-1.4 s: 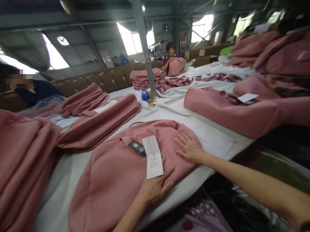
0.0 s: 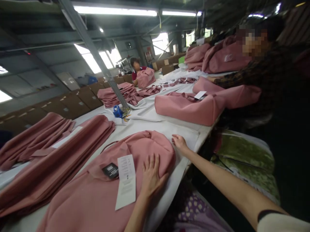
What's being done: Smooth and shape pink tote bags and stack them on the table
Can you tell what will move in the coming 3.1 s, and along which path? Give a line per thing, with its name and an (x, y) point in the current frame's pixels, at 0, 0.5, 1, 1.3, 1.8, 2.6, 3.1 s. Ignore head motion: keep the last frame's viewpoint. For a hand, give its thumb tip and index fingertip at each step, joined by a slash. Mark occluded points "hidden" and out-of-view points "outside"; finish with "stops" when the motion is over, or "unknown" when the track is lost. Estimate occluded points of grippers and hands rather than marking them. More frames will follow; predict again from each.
pink tote bag with hang tags: (114, 184) (130, 167) (132, 164) (131, 164) (132, 163) (127, 165) (126, 166)
left hand: (165, 174)/(158, 156) (156, 171)/(153, 158) (159, 174)/(158, 159) (158, 174)/(157, 160) (164, 154)/(158, 143) (170, 159)/(166, 148) (173, 160)/(172, 147)
right hand: (170, 137)/(168, 137) (168, 139)/(168, 145) (165, 143)/(169, 145) (167, 142)/(169, 146) (173, 143)/(171, 146) (166, 141)/(169, 144) (173, 141)/(172, 143)

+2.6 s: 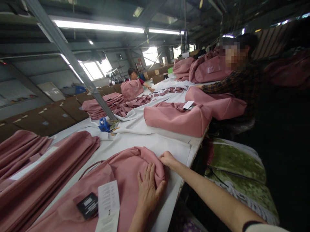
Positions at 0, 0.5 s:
left hand: (160, 180)/(155, 166) (163, 180)/(161, 164)
right hand: (156, 156)/(159, 161) (163, 156)/(162, 159)

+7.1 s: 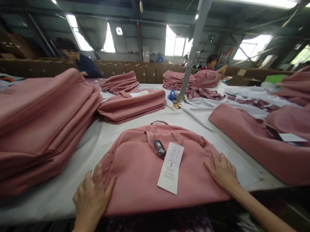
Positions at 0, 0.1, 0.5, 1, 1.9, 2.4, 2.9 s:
pink tote bag with hang tags: (159, 168) (160, 169) (159, 167) (162, 165) (163, 165) (161, 152) (159, 139)
left hand: (115, 178)/(101, 164) (127, 181)/(122, 163) (138, 216)/(148, 180) (138, 215)/(148, 182) (139, 195)/(150, 183) unknown
right hand: (207, 162)/(213, 153) (205, 166)/(206, 154) (202, 203)/(191, 174) (201, 202)/(190, 173) (198, 189)/(190, 173) unknown

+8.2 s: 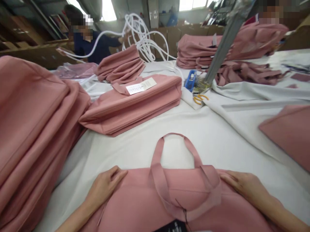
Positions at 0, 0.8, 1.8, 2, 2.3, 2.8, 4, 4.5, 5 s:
pink tote bag with hang tags: (172, 203) (239, 214) (247, 215) (246, 216) (228, 209) (192, 197) (164, 194) (159, 201) (153, 211)
left hand: (125, 170)/(119, 176) (245, 193)/(242, 178) (240, 183)/(233, 183) (239, 179)/(229, 180) (236, 172)/(231, 179) (180, 170)/(184, 154) (182, 189)/(173, 176) unknown

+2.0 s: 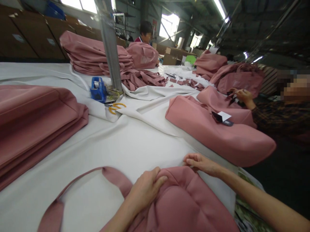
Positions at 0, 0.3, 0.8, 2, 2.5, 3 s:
pink tote bag with hang tags: (177, 206) (164, 220) outside outside outside outside
left hand: (164, 176)/(160, 182) (161, 169)/(162, 177) outside outside unknown
right hand: (186, 161)/(184, 164) (169, 164)/(166, 161) (156, 173)/(151, 170) (94, 178)/(91, 174) unknown

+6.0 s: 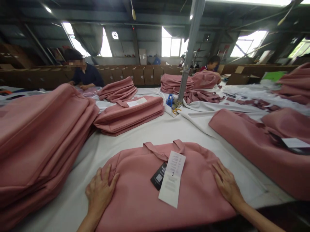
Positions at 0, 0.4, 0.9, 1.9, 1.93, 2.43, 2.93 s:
pink tote bag with hang tags: (162, 184) (158, 185) (155, 185) (161, 178) (161, 179) (156, 185) (169, 183)
left hand: (114, 175)/(109, 166) (161, 186)/(155, 168) (167, 211)/(164, 176) (169, 166)/(175, 156) (169, 167)/(174, 158) (176, 166)/(171, 154) (129, 175)/(124, 162)

